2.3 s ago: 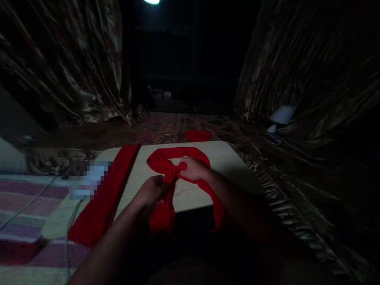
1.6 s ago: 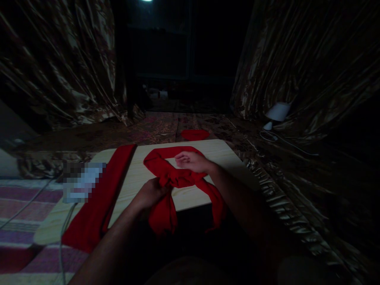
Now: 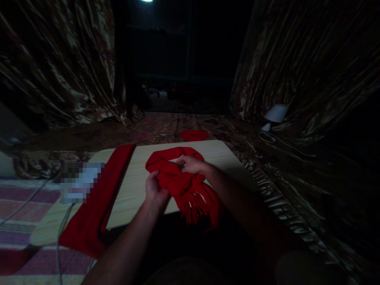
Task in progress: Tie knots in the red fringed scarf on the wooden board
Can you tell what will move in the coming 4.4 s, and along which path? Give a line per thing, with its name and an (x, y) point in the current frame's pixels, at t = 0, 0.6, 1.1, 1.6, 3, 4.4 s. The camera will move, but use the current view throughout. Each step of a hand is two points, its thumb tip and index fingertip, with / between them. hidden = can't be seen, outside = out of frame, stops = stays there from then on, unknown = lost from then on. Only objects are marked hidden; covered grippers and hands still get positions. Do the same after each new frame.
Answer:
red fringed scarf: (178, 179) (175, 177) (177, 176) (169, 178) (176, 168) (180, 168)
right hand: (180, 172)/(175, 167) (180, 173)/(174, 170) (159, 154)/(150, 155) (183, 174)/(184, 166) unknown

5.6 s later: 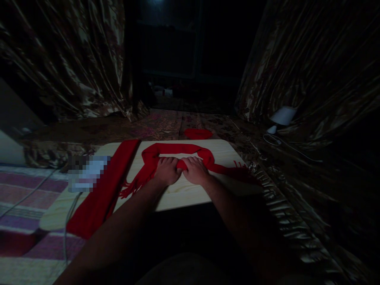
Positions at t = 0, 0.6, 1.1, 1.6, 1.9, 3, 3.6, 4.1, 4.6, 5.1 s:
left hand: (181, 169)/(179, 162) (184, 172)/(182, 162) (185, 174)/(183, 163) (185, 172)/(187, 164) (183, 164)/(183, 159) (167, 155)/(165, 156) (165, 152)/(165, 153) unknown
right hand: (184, 170)/(182, 160) (180, 155)/(182, 152) (183, 153)/(185, 150) (189, 168)/(187, 162) (190, 162)/(187, 161) (192, 146)/(193, 141) (199, 148)/(194, 146) (199, 150)/(198, 145) (193, 152)/(195, 150) (188, 182)/(190, 184)

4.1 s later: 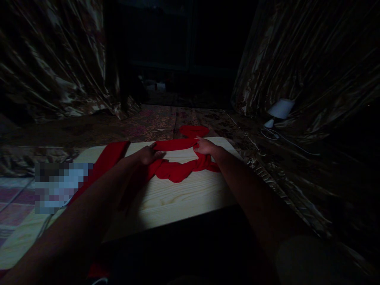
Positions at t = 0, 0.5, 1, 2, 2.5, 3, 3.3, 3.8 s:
right hand: (196, 150)/(195, 144) (189, 153)/(191, 150) (184, 190)/(187, 192) (187, 189)/(187, 189) (187, 187)/(186, 189) (188, 186)/(187, 189) (187, 187)/(187, 190) (187, 190)/(186, 190)

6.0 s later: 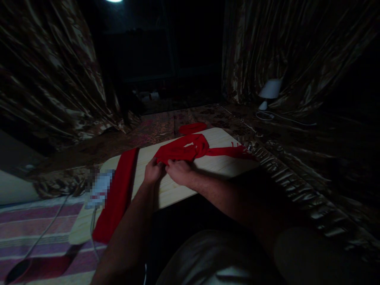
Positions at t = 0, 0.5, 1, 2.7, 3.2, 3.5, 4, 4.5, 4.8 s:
red fringed scarf: (181, 153) (180, 153) (182, 157) (175, 149) (176, 158) (181, 162) (181, 160) (183, 160) (184, 169)
right hand: (172, 171)/(169, 171) (174, 175)/(178, 174) unknown

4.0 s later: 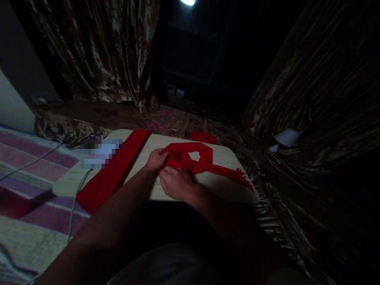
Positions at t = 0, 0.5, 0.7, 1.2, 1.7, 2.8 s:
red fringed scarf: (189, 162) (190, 163) (189, 173) (203, 166) (194, 170) (188, 167)
left hand: (169, 153)/(169, 157) (169, 153)/(170, 156) (170, 151)/(169, 157) (166, 151)/(168, 153) (171, 157)/(171, 146) (176, 153)/(178, 151)
right hand: (163, 180)/(162, 179) (173, 186)/(170, 184) (194, 204)/(195, 205) (234, 160)/(227, 157) (203, 186)/(205, 185) (202, 174)/(202, 164)

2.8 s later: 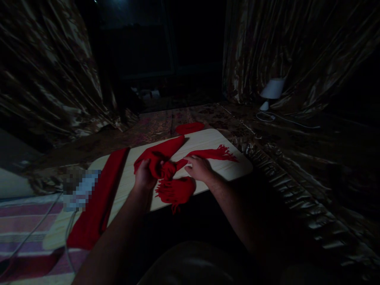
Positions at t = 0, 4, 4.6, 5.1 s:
red fringed scarf: (170, 167) (167, 157) (169, 158) (159, 150)
left hand: (151, 159)/(154, 156) (135, 164)/(128, 161) (136, 165)/(133, 162) (145, 166)/(142, 163)
right hand: (186, 167)/(183, 158) (172, 165)/(168, 161) (184, 165)/(177, 150) (171, 183)/(171, 179)

